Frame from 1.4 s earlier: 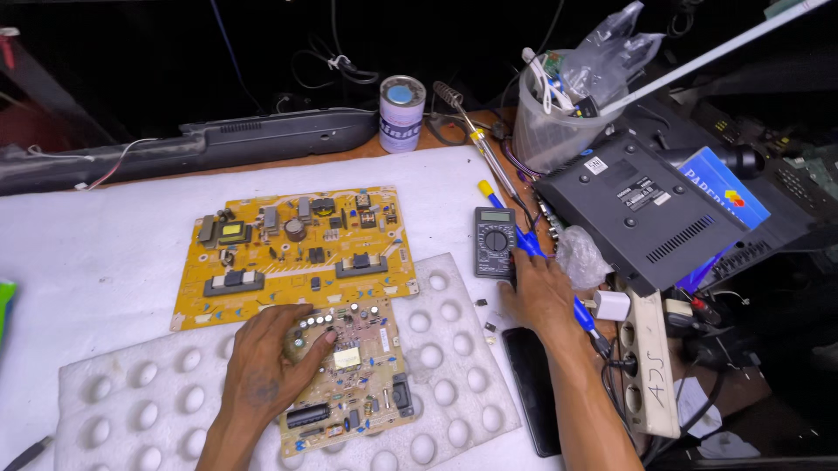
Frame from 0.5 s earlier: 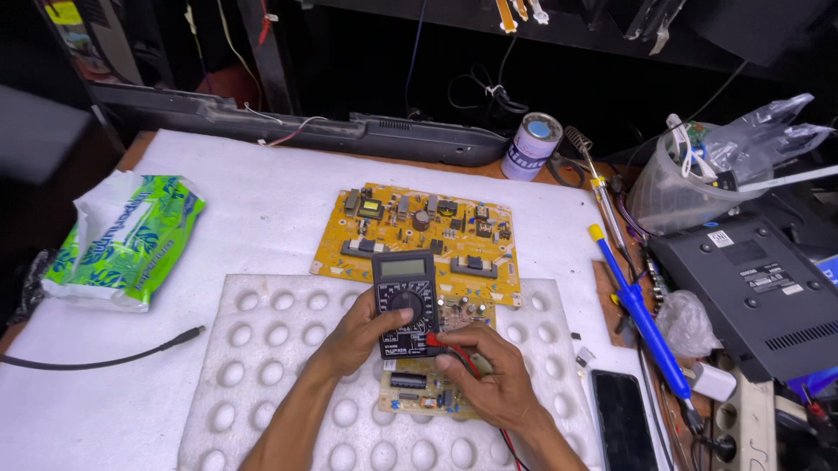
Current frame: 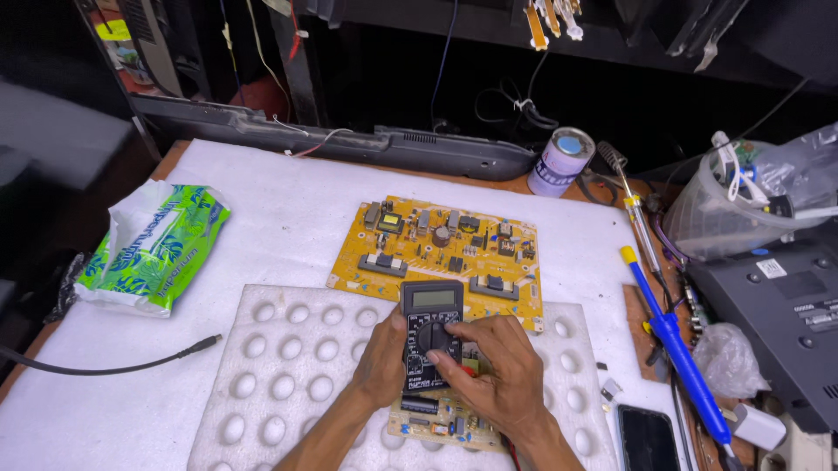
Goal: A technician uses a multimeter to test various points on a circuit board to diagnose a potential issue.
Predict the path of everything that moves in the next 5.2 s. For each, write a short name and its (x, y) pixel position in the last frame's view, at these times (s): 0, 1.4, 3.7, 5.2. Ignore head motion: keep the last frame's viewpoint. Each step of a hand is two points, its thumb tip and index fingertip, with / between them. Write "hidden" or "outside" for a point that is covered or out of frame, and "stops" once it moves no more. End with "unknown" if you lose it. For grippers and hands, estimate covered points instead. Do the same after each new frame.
black digital multimeter: (432, 335) (435, 378) (559, 340) (560, 345)
red test probe with lead: hidden hidden (228, 447) (442, 360)
black test probe with lead: hidden hidden (215, 446) (493, 358)
left hand: (399, 314)/(443, 298) (437, 322)/(459, 346) outside/(220, 438) (468, 351)/(464, 350)
right hand: (433, 352)/(450, 326) (467, 379)/(432, 380) (577, 356)/(589, 321) (468, 364)/(475, 334)

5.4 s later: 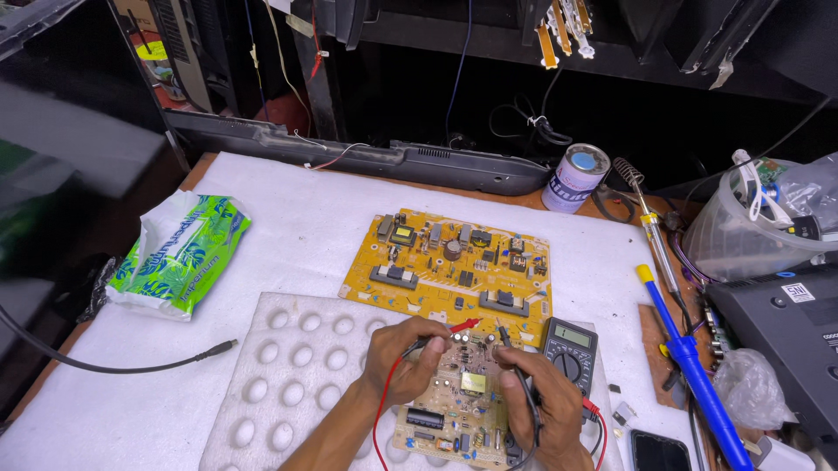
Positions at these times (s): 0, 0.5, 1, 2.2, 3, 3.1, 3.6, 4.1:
black digital multimeter: (567, 364) (567, 364) (567, 364) (561, 351) (553, 372) (552, 372) (539, 373) (541, 373)
red test probe with lead: (452, 331) (445, 321) (446, 331) (405, 320) stops
black test probe with lead: (515, 361) (503, 361) (507, 364) (460, 354) stops
left hand: (439, 339)/(447, 336) (447, 324)/(462, 311) (446, 333)/(464, 312) (428, 321)/(437, 316) stops
right hand: (505, 377)/(501, 353) (488, 361)/(484, 336) (495, 365)/(496, 328) (517, 356)/(573, 307) (523, 396)/(571, 326) (520, 396)/(577, 319) (508, 391)/(566, 318) (518, 389)/(559, 316)

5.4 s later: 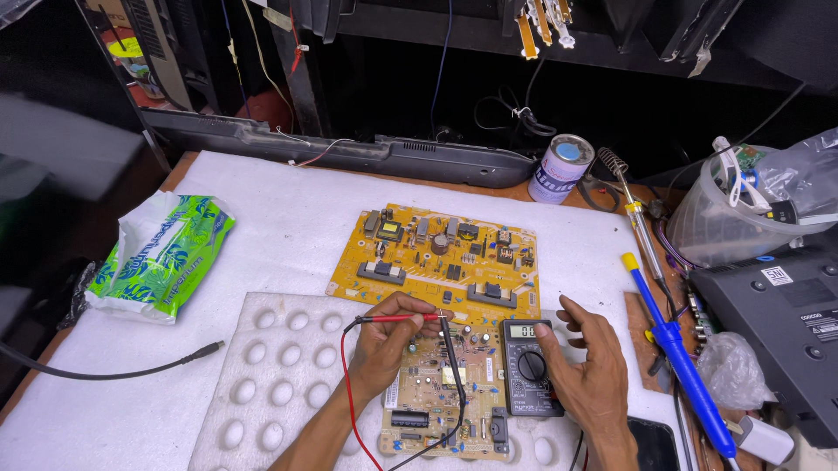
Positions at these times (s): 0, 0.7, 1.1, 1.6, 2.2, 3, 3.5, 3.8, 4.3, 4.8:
red test probe with lead: (398, 318) (402, 318) (400, 318) (396, 320) (399, 319) (422, 323) (424, 324) (419, 324) (407, 327) (410, 327)
black test probe with lead: (450, 352) (451, 352) (449, 352) (448, 354) (446, 355) (466, 354) (468, 354) (460, 358) stops
left hand: (422, 316)/(431, 313) (423, 317)/(432, 314) (422, 317)/(431, 314) (419, 319)/(428, 315) (418, 320)/(425, 316) (441, 325)/(453, 310) (438, 325)/(459, 316) (438, 323)/(453, 319) (432, 328)/(440, 330) (429, 328)/(437, 331)
right hand: (543, 332)/(561, 299) (558, 334)/(552, 310) (569, 335)/(565, 304) (604, 337)/(594, 302) (579, 333)/(570, 307) (455, 395)/(457, 359) (452, 391)/(453, 361) (444, 398)/(447, 363) (435, 402)/(438, 364) (438, 401)/(440, 368)

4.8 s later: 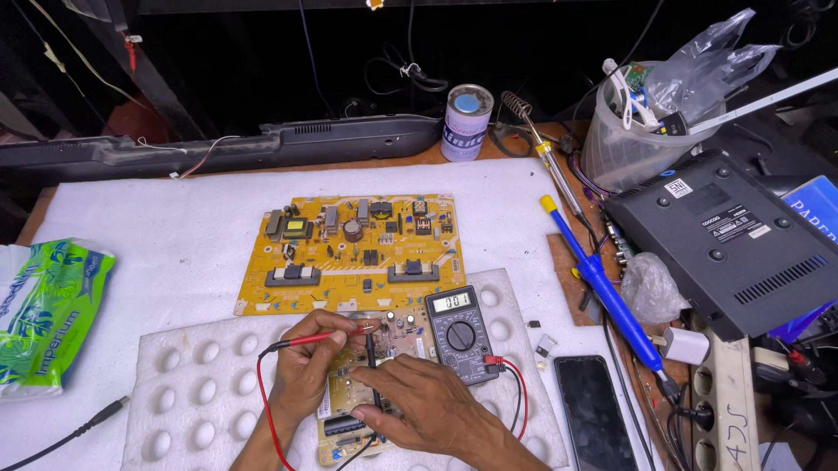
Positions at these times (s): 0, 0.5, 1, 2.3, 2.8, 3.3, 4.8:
right hand: (357, 410)/(355, 374) (360, 418)/(355, 375) (423, 351)/(421, 325) (395, 376)/(373, 361) (398, 380)/(371, 361) (403, 384)/(373, 361) (405, 383)/(373, 359)

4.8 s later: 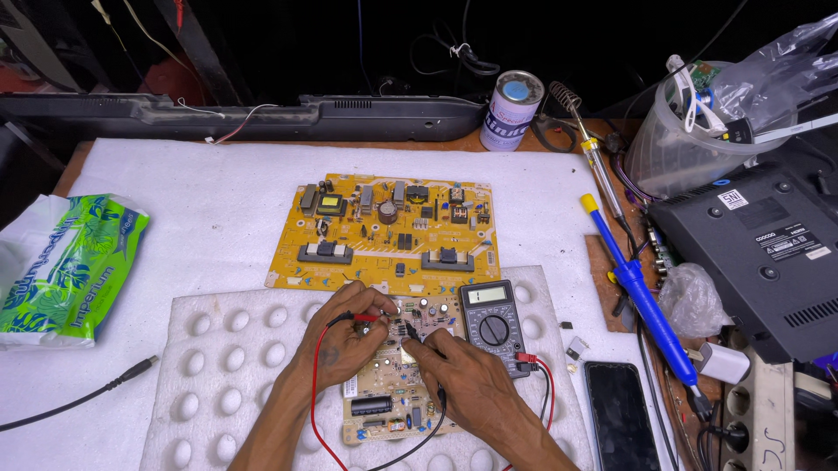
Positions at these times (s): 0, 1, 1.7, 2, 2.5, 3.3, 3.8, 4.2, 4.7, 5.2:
black test probe with lead: (418, 341) (409, 349) (399, 346) (400, 347) (400, 349) (401, 345) (401, 346) (401, 346) (439, 350) (440, 346)
right hand: (434, 370)/(405, 343) (413, 375)/(397, 356) (407, 374)/(389, 350) (406, 373)/(388, 350) (407, 373)/(389, 350) (405, 372)/(389, 349) (406, 374)/(390, 347) (408, 375)/(387, 351) (432, 353)/(421, 347) (428, 345)/(417, 344)

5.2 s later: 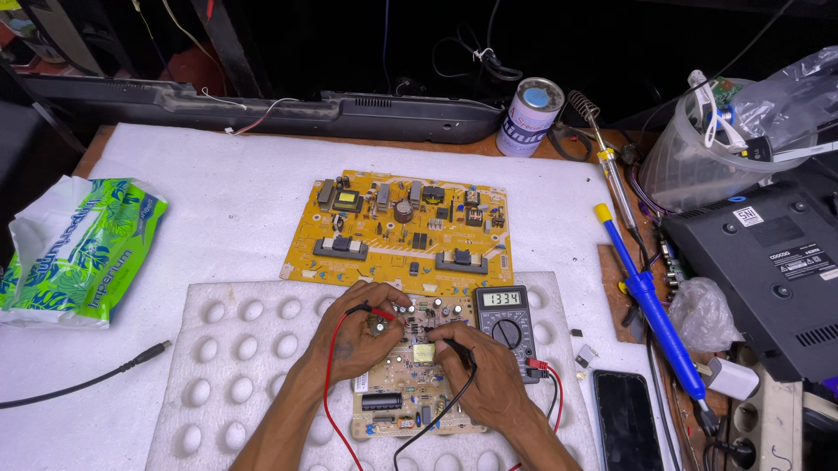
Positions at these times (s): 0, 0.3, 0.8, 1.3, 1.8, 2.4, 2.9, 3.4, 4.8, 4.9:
black test probe with lead: (454, 345) (454, 344) (453, 345) (453, 344) (451, 349) (450, 346) (449, 347) (439, 348) (400, 371) (400, 370)
right hand: (442, 344)/(430, 343) (440, 343)/(428, 338) (441, 343)/(428, 338) (440, 342)/(428, 338) (445, 350)/(434, 348) (441, 346)/(429, 342) (439, 349)/(426, 342) (427, 353)/(417, 342) (413, 399)/(386, 381) (416, 399)/(386, 381)

